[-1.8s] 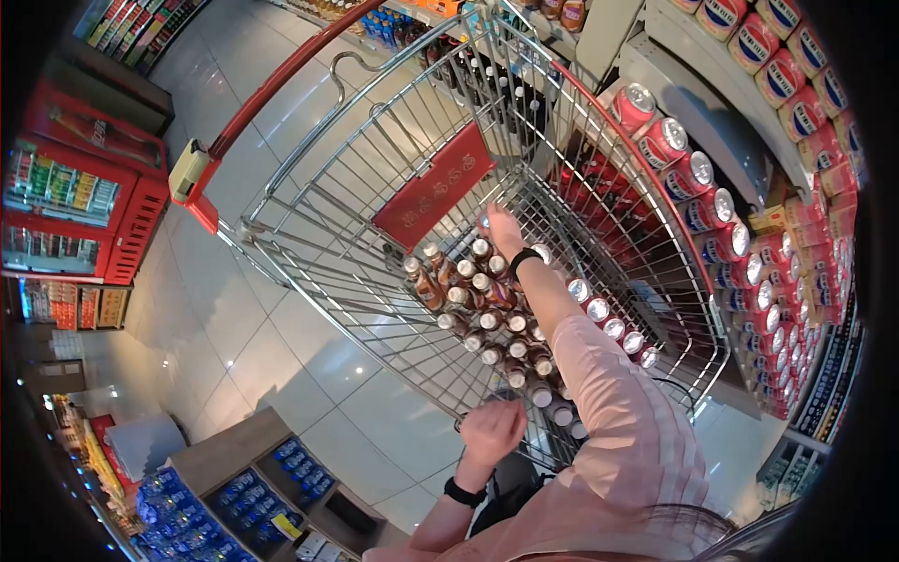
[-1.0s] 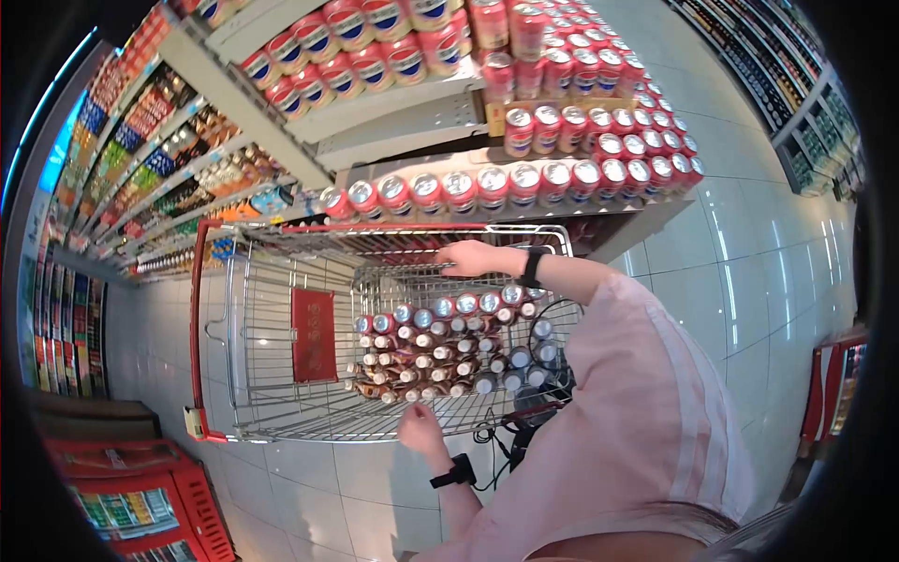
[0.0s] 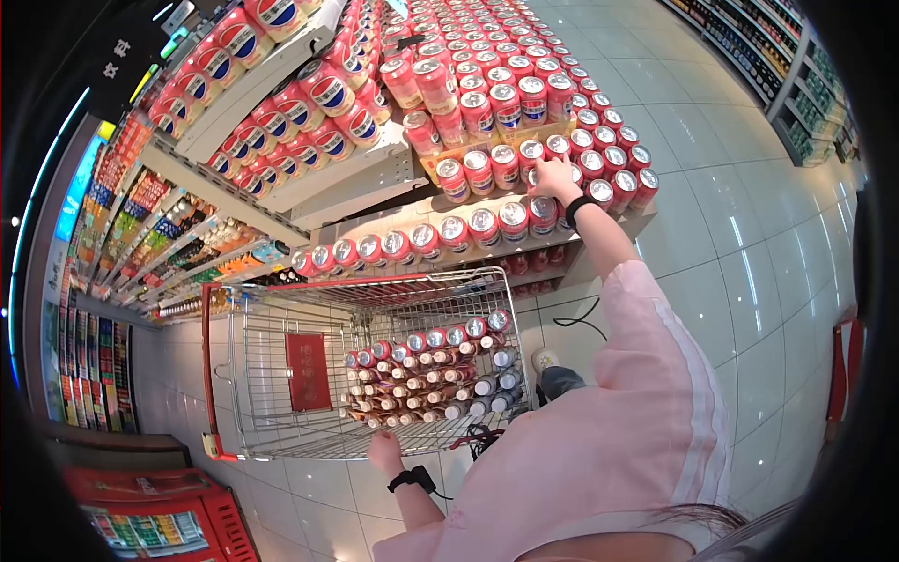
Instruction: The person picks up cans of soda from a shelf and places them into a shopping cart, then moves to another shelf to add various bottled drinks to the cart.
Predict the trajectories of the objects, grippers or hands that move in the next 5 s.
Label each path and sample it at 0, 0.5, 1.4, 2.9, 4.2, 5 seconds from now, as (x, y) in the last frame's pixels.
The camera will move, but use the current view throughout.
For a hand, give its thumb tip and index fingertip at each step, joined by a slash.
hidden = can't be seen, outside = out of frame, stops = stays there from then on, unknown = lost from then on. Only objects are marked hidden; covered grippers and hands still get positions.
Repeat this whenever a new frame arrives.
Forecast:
pink Pepsi can: (542, 178) (475, 173) (475, 303) (495, 301) stops
pink Pepsi can: hidden hidden hidden (563, 175) (498, 185) (455, 310)
right hand: (532, 195)/(541, 168) (475, 186)/(473, 147) (473, 306)/(472, 294) (549, 172)/(569, 158) (499, 200)/(498, 158) (454, 315)/(447, 298)

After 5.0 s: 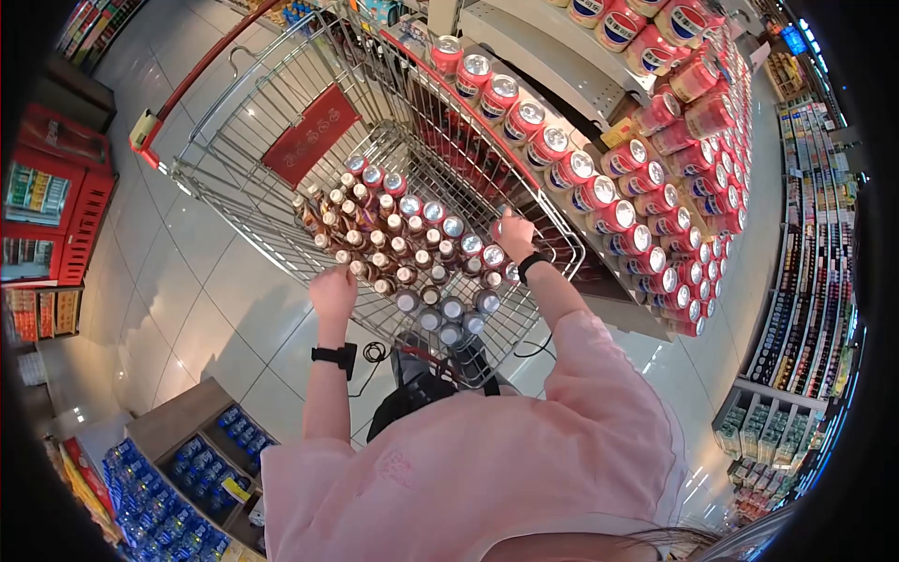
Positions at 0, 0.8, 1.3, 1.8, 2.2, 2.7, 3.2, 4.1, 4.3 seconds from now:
pink Pepsi can: hidden hidden (708, 285) (699, 277) (685, 266) (675, 243) (500, 225) (485, 224) (490, 225)
right hand: (499, 234)/(510, 216) (503, 233)/(509, 228) (606, 260)/(610, 255) (689, 267)/(705, 272) (677, 261)/(696, 262) (674, 250)/(701, 242) (501, 243)/(508, 212) (486, 222)/(494, 218) (490, 235)/(494, 231)

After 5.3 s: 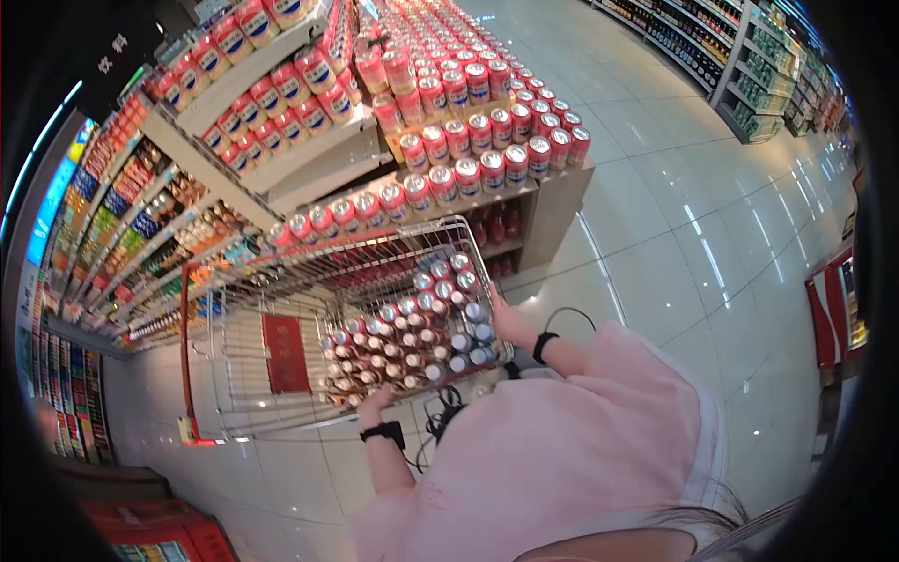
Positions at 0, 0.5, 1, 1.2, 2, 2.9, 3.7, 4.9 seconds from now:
wire shopping cart with red handle: (348, 333) (342, 337) (342, 335) (344, 335) (381, 340) (444, 348) (435, 334) (379, 356)
left hand: (389, 388)/(383, 393) (394, 394)/(388, 394) (401, 396)/(390, 397) (403, 397)/(391, 399) (444, 391)/(435, 395) (495, 401)/(482, 408) (388, 450)/(389, 454) (350, 451)/(347, 452)
right hand: (498, 318)/(496, 284) (498, 319)/(493, 281) (498, 320)/(495, 282) (502, 318)/(498, 280) (543, 300)/(537, 266) (609, 310)/(608, 283) (612, 315)/(612, 295) (574, 355)/(585, 319)

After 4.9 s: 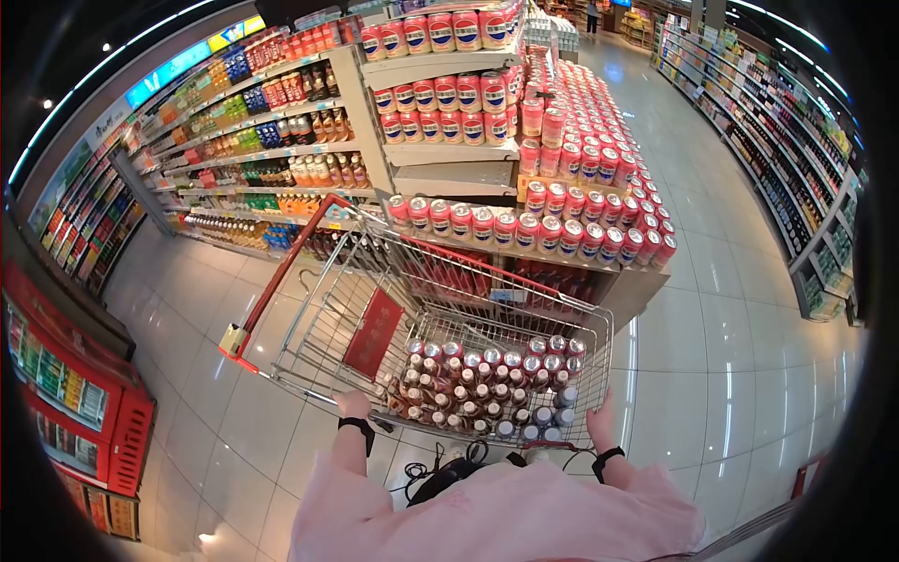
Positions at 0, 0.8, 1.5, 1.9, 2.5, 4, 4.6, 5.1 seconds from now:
wire shopping cart with red handle: (438, 340) (427, 343) (400, 338) (369, 343) (328, 334) (264, 280) (256, 263) (255, 248)
left hand: (362, 406)/(358, 407) (348, 404)/(343, 404) (327, 395)/(323, 396) (299, 376)/(298, 382) (309, 372)/(307, 374) (271, 325)/(256, 316) (273, 291)/(275, 301) (271, 279)/(268, 292)
right hand: (590, 414)/(612, 388) (581, 429)/(598, 407) (552, 425)/(575, 399) (515, 419)/(544, 389) (457, 394)/(475, 360) (338, 320)/(342, 310) (317, 288)/(321, 280) (306, 273)/(307, 267)

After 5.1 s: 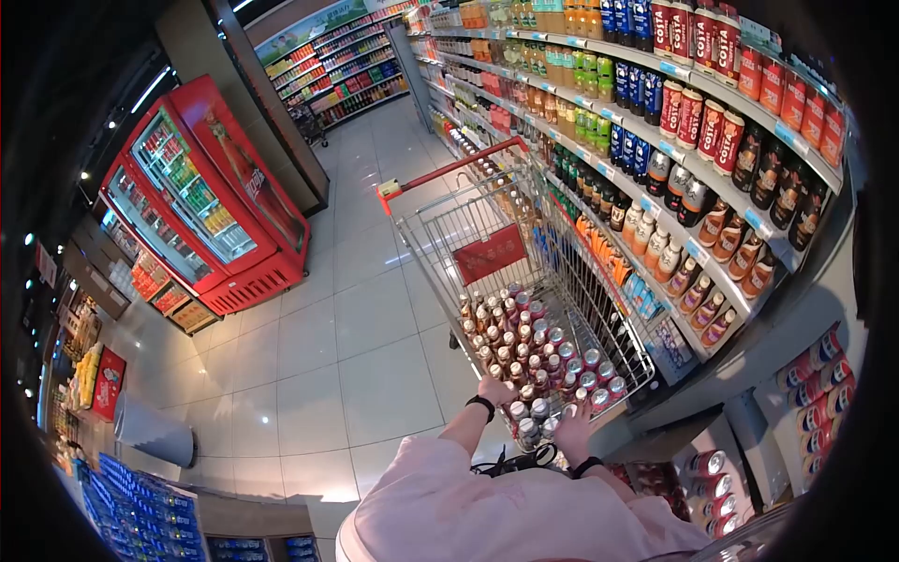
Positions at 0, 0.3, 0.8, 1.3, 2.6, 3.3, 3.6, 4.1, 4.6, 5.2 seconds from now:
wire shopping cart with red handle: (523, 295) (523, 285) (527, 280) (528, 266) (502, 250) (497, 233) stops
pair of white-capped coffee bottles: hidden hidden (661, 253) (661, 253) (661, 253) (661, 253) (664, 252) (663, 257) (649, 248) (562, 192)
left hand: (517, 392)/(501, 396) (527, 380)/(506, 383) (516, 347)/(506, 347) (493, 297)/(483, 296) (460, 261)/(453, 264) (465, 256)/(464, 251) (464, 253)/(465, 250) stops
right hand: (561, 421)/(569, 410) (565, 408)/(575, 399) (578, 381)/(590, 374) (581, 356)/(593, 353) (543, 325)/(550, 323) (658, 249)/(667, 243) (661, 238)/(671, 242) (655, 235)/(667, 237) (648, 246)/(658, 237) (564, 185)/(573, 169)

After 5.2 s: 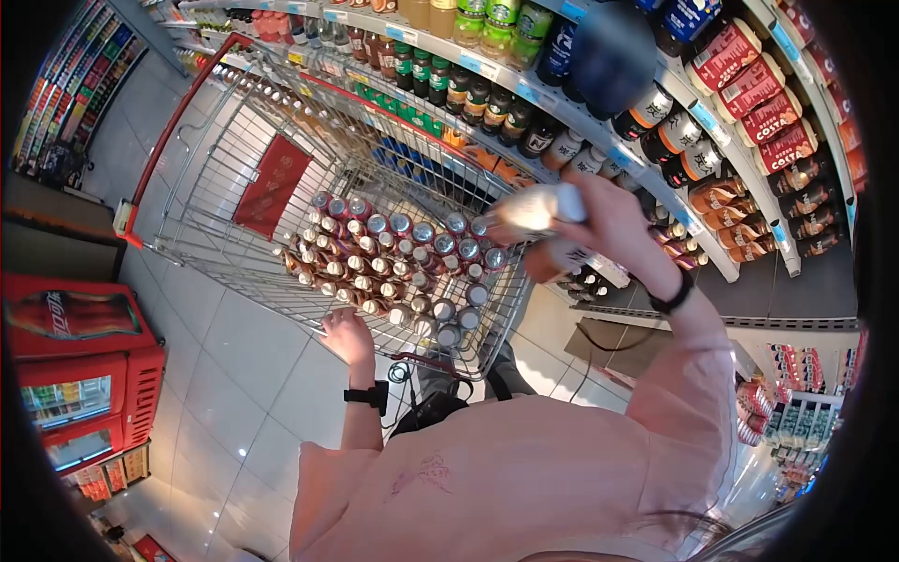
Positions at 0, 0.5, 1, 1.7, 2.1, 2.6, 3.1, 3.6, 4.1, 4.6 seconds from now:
pair of white-capped coffee bottles: (545, 232) (405, 195) (415, 205) (418, 205) stops
white-capped coffee bottle: hidden hidden hidden hidden (579, 159) (590, 170) (599, 178) (613, 219) (496, 223) (365, 187)
right hand: (556, 222)/(569, 182) (400, 203)/(402, 186) (416, 208)/(414, 191) (414, 212)/(415, 190) (494, 192)/(496, 182) (590, 159)/(601, 153) (589, 181)/(604, 165) (612, 219)/(625, 210) (509, 218)/(524, 195) (377, 192)/(377, 176)

